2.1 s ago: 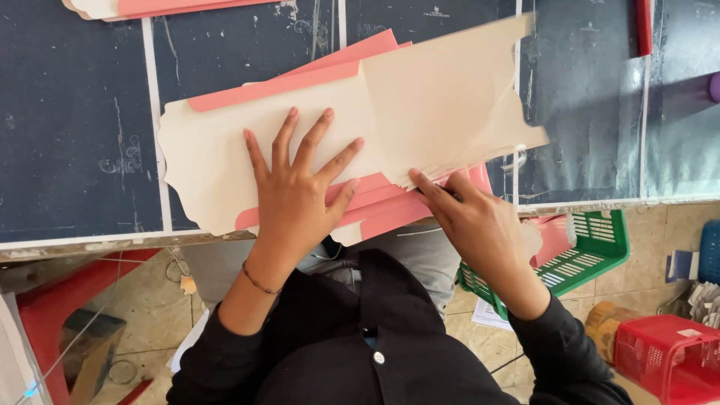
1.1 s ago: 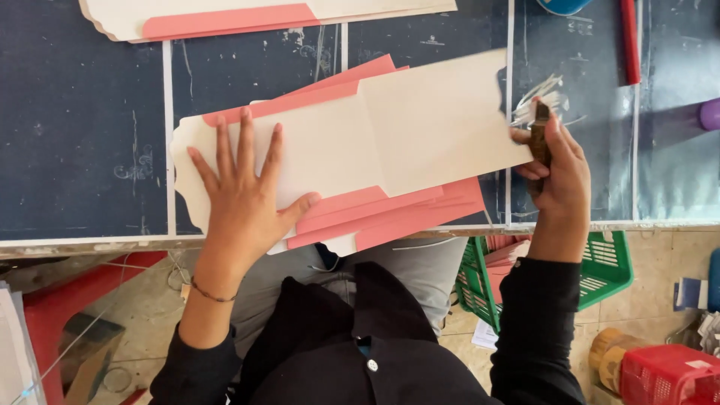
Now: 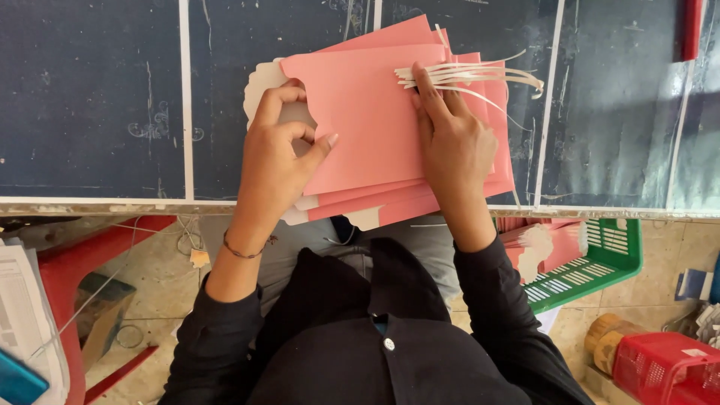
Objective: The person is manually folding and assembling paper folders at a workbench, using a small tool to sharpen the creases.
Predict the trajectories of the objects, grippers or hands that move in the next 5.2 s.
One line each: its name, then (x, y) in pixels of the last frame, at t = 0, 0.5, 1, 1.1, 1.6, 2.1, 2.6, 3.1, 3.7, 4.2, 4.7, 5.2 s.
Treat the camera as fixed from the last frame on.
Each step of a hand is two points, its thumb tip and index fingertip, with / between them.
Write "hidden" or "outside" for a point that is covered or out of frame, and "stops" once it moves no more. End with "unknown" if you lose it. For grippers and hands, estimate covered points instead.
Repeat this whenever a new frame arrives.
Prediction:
pink and cream paper folder: hidden hidden outside outside (421, 102) (405, 109) (398, 106) (404, 102) stops
small brown creasing knife: (436, 101) (435, 105) (437, 105) (438, 108) (439, 98) (440, 89) (435, 73) hidden hidden hidden hidden (467, 181)
bunch of white tape backing strips: (464, 75) (462, 78) (465, 77) (466, 79) (651, 73) (486, 62) (491, 55) (467, 25) (697, 57) (538, 81) (650, 91) (491, 157)
left hand: (334, 137)/(316, 157) (334, 144)/(295, 135) outside outside (370, 172)/(360, 170) (379, 161)/(383, 120) (379, 159)/(380, 119) (379, 158)/(379, 117) (378, 156)/(379, 115) (380, 155)/(378, 115) (375, 158)/(376, 117) (374, 158)/(378, 117)
right hand: (420, 94)/(421, 67) (415, 98)/(417, 72) (415, 99)/(416, 71) (416, 99)/(418, 72) (601, 56)/(587, 66) (430, 86)/(428, 62) (429, 74)/(426, 48) (426, 53)/(421, 27) (661, 69)/(661, 39) (485, 83)/(484, 62) (603, 112)/(590, 96) (452, 190)/(445, 159)

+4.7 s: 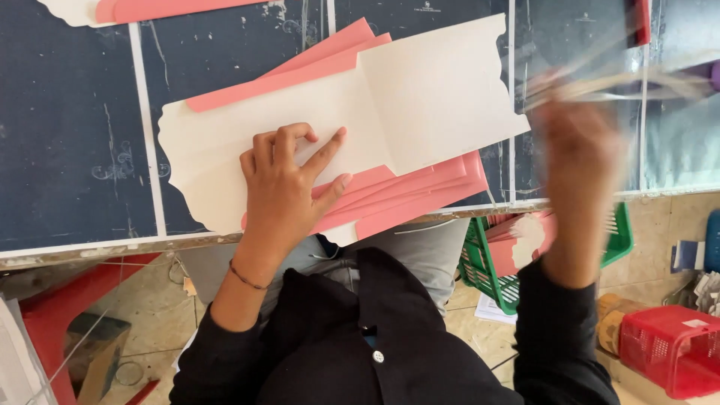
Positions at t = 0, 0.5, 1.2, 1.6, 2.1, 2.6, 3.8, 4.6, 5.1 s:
pink and cream paper folder: (369, 115) (367, 116) (373, 113) (380, 112) (343, 124) (321, 135) (341, 151) (336, 149) (338, 132)
small brown creasing knife: hidden (440, 186) (521, 136) (569, 105) (401, 107) (396, 115) hidden hidden hidden
bunch of white tape backing strips: (602, 83) (460, 161) (540, 99) (590, 59) (422, 73) (415, 80) (414, 82) (413, 88) (447, 73)
left hand: (347, 173)/(343, 133) (346, 173)/(344, 134) (317, 190)/(337, 139) (327, 193)/(272, 113) (312, 182)/(302, 125) (298, 165)/(287, 188) (353, 95)/(368, 85) (369, 68)/(385, 43) (202, 0)/(219, 21)
right hand: (561, 108)/(547, 93) (427, 196)/(416, 167) unknown

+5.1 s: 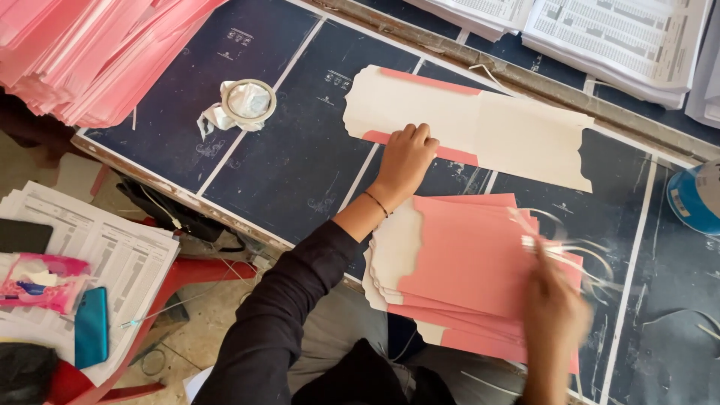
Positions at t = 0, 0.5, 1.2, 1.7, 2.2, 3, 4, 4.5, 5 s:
pink and cream paper folder: (472, 126) (475, 129) (477, 131) (465, 136) (471, 117) (494, 251) (491, 241) stops
small brown creasing knife: hidden hidden hidden hidden hidden (517, 228) (521, 317) (523, 318) hidden
left hand: (418, 145)/(422, 158) (440, 161)/(433, 160) (429, 160)/(430, 162) (429, 181)/(423, 163) (446, 145)/(439, 144) (459, 292)/(478, 271) (457, 278)/(471, 262) (456, 278)/(470, 262) (430, 277)/(461, 253)

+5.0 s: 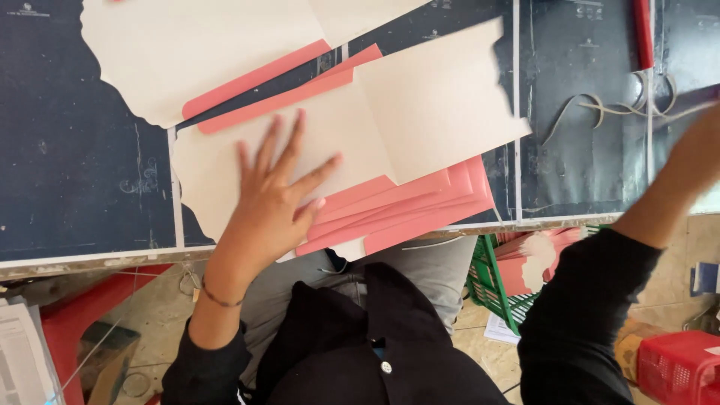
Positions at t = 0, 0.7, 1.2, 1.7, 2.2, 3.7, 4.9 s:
pink and cream paper folder: (366, 128) (372, 147) (334, 150) (331, 150) (331, 147) hidden hidden
pink and cream paper folder: (270, 29) (270, 29) (270, 29) (270, 29) (270, 29) (333, 155) (353, 142)
small brown creasing knife: hidden hidden (393, 130) (389, 132) (395, 135) (385, 100) (426, 184)
bunch of white tape backing strips: hidden (468, 84) (425, 112) (422, 113) (412, 113) hidden (504, 120)
left hand: (322, 199)/(341, 157) (358, 199)/(343, 133) (313, 170)/(297, 187) (307, 171)/(293, 185) (298, 155)/(270, 118) (351, 198)/(347, 161) (348, 194)/(350, 162)

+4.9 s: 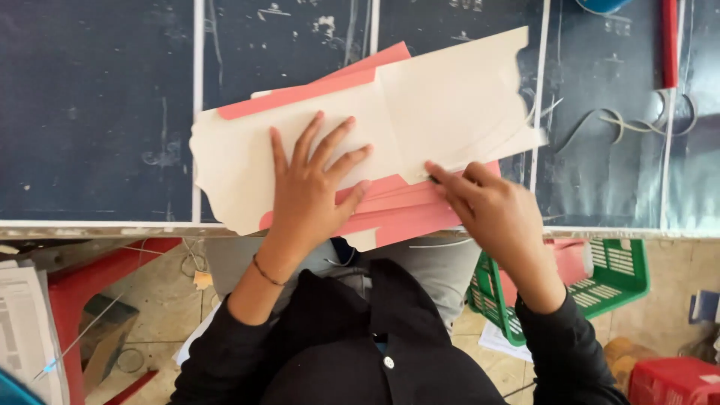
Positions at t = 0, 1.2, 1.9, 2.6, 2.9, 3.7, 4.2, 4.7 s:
pink and cream paper folder: (385, 126) (404, 122) (425, 124) (427, 125) (437, 123) (341, 149) (333, 151) (334, 149)
small brown creasing knife: (444, 180) (569, 135) (535, 144) (622, 169) (604, 138) (400, 120) stops
bunch of white tape backing strips: (529, 121) (584, 96) (569, 98) (598, 147) (624, 96) (438, 100) (435, 103) (433, 104)
left hand: (365, 183)/(371, 151) (346, 192)/(307, 117) (379, 183)/(341, 114) (378, 188)/(340, 116) (377, 187)/(340, 115) (296, 147)/(314, 165) (314, 161)/(301, 175) (310, 161)/(300, 179)
right hand: (446, 187)/(432, 167) (587, 112)/(564, 93) (575, 123)/(569, 91) (645, 133)/(641, 117) (628, 116)/(621, 89) (395, 125)/(388, 99) stops

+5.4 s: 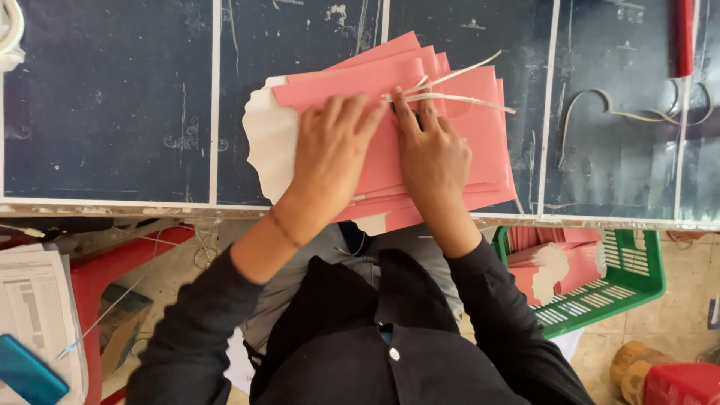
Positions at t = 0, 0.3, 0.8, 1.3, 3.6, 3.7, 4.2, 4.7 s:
stack of folded pink folders: (388, 207) (388, 207) (388, 207) (408, 167) (419, 91) (404, 107) (379, 88) (394, 90)
small brown creasing knife: (412, 115) (418, 120) (418, 119) (539, 152) hidden hidden (529, 57) (529, 57)
bunch of white tape backing strips: (444, 91) (452, 94) (452, 94) (529, 140) hidden hidden hidden hidden
left hand: (357, 142)/(373, 108) (378, 102)/(413, 76) (379, 78)/(405, 57) (378, 124)/(354, 63) (387, 100)/(413, 35) (383, 103)/(404, 50) (292, 88)/(257, 22) (357, 81)/(290, 17)
right hand: (401, 121)/(396, 92) (402, 116)/(403, 96) (407, 117)/(402, 94) (538, 165)/(528, 134) unknown

